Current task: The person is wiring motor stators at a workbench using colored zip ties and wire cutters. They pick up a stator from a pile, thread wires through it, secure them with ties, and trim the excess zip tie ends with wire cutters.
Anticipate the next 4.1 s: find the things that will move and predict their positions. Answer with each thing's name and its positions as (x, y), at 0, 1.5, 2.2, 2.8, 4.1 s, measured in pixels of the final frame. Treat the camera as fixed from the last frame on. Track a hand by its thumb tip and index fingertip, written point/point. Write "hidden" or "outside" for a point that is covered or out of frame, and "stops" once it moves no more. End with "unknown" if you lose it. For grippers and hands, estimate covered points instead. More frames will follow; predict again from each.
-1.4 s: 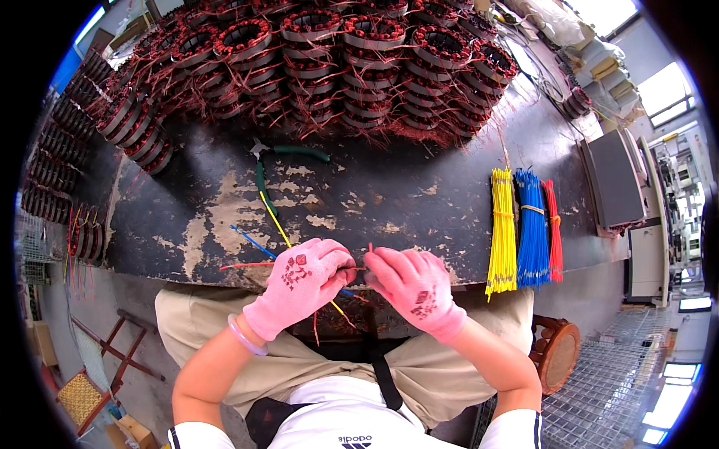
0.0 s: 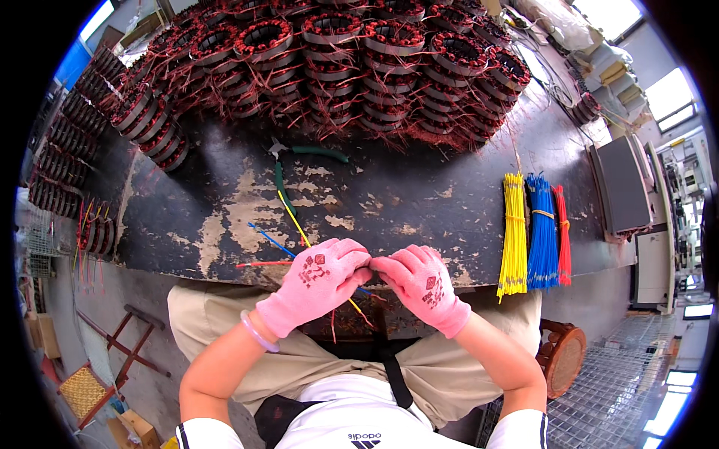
red-wound stator with yellow, blue and red leads: (346, 273) (249, 261) (260, 250) (299, 230) (304, 231)
green-handled wire cutters: (291, 163) (291, 163) (368, 208) (385, 254) (386, 253)
left hand: (361, 275)/(365, 262) (269, 288)/(251, 227) (272, 286)/(263, 220) (296, 266)/(318, 202) (305, 267)/(311, 202)
right hand: (387, 279)/(372, 261) (288, 206)/(322, 153) (377, 224)/(355, 225) (387, 261)/(371, 269) (388, 264)/(374, 269)

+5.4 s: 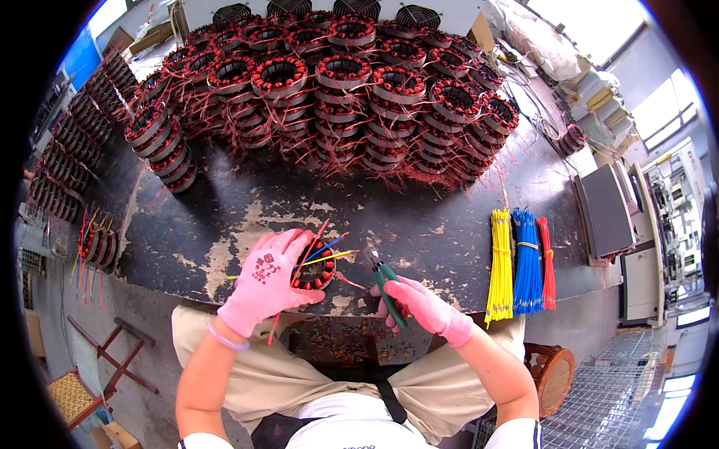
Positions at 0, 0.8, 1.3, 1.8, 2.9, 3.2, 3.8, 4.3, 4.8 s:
red-wound stator with yellow, blue and red leads: (309, 265) (306, 264) (301, 263) (201, 256) (72, 238) (84, 234) stops
green-handled wire cutters: (384, 281) (381, 293) (397, 290) (271, 191) stops
left hand: (317, 296)/(306, 232) (323, 288)/(293, 232) (315, 288)/(289, 231) (214, 277)/(188, 228) (84, 252)/(63, 226) (95, 242)/(79, 218) (97, 244)/(81, 217) (92, 246)/(76, 220) (97, 244)/(80, 218)
right hand: (385, 285)/(373, 293) (383, 295)/(367, 310) (394, 299)/(386, 302) (267, 211)/(286, 177) (391, 277)/(389, 251) stops

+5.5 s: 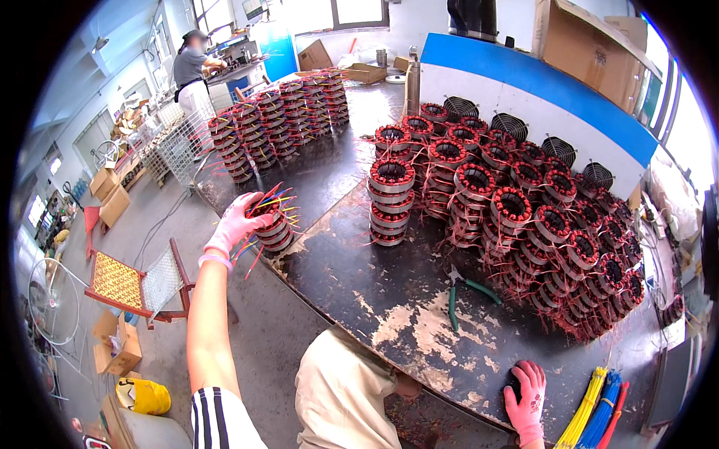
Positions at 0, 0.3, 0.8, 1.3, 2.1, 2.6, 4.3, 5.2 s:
red-wound stator ring: (392, 174) (392, 174) (393, 170) (475, 375) (501, 397) (480, 397) (480, 401) (475, 401)
single yellow lead wire: hidden hidden hidden hidden (532, 409) (458, 383) (465, 382) (464, 381)
left hand: (270, 220)/(262, 195) (270, 221)/(262, 194) (387, 192)/(384, 172) (445, 390)/(464, 382) (479, 438)/(496, 426) (484, 401)/(492, 394) (493, 391)/(505, 387) (484, 390)/(500, 388)
right hand: (506, 392)/(516, 372) (508, 392)/(516, 371) (501, 389)/(512, 369) (518, 437)/(501, 447) outside (494, 419)/(498, 414) (496, 391)/(490, 393) (485, 432)/(492, 434)

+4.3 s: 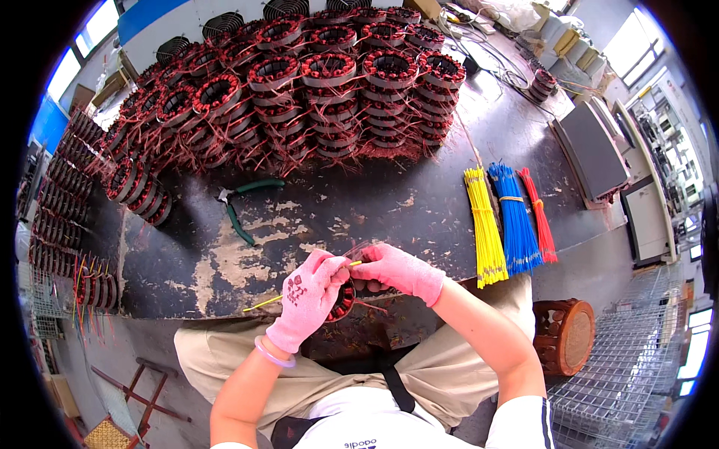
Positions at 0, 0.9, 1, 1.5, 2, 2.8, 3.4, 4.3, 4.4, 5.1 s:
left hand: (340, 274)/(347, 262) (331, 279)/(344, 267) (329, 280)/(342, 266) (337, 278)/(348, 256) (348, 283)/(350, 270) (357, 287)/(355, 276) stops
right hand: (349, 269)/(350, 274) (378, 315)/(388, 312) (392, 310)/(403, 310) (348, 275)/(346, 272) (375, 280)/(372, 271) (364, 271)/(364, 266) (371, 290)/(370, 282) (373, 284)/(377, 266) (368, 288)/(369, 267) (370, 278)/(376, 286)

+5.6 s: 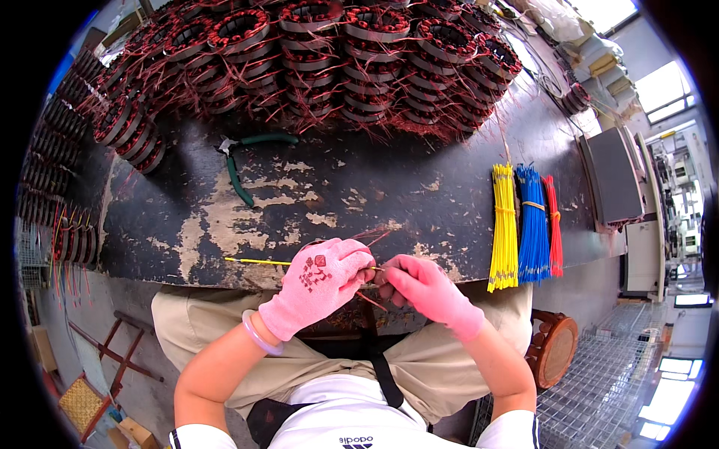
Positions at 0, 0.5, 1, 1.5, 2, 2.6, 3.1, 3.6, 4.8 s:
red-wound stator ring: (334, 267) (327, 269) (328, 269) (327, 268) (326, 270) (321, 277) (316, 276) (329, 274) (325, 271)
single blue lead wire: hidden hidden hidden hidden hidden hidden hidden (549, 296) (302, 262)
left hand: (364, 278)/(368, 266) (356, 276)/(359, 268) (356, 277)/(361, 266) (356, 279)/(359, 270) (359, 280)/(360, 268) (336, 260)/(348, 241) (326, 244)/(329, 221) (345, 263)/(346, 223) (348, 265)/(355, 251)
right hand: (384, 274)/(380, 281) (442, 242)/(445, 257) (375, 273)/(377, 255) (378, 286)/(377, 267) (381, 286)/(370, 266) (378, 283)/(355, 268) (538, 273)/(536, 292) (545, 328)/(537, 342) (379, 269)/(378, 261)

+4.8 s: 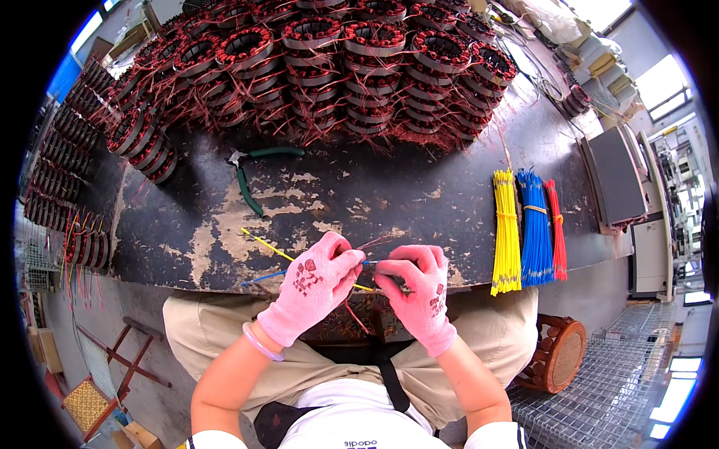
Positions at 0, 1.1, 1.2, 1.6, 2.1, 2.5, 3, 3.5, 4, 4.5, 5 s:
left hand: (354, 271)/(359, 258) (365, 278)/(366, 266) (366, 277)/(366, 268) (369, 281)/(367, 270) (367, 280)/(367, 270) (367, 282)/(368, 271) (366, 284)/(369, 272) (371, 293)/(376, 282) (366, 285)/(369, 275) stops
right hand: (383, 275)/(382, 266) (381, 281)/(379, 254) (382, 278)/(380, 257) (383, 281)/(383, 269) (384, 280)/(386, 262) (388, 278)/(388, 268) (385, 286)/(389, 260) (392, 289)/(397, 297) (385, 293)/(387, 274) (385, 289)/(391, 271) (390, 289)/(392, 272)

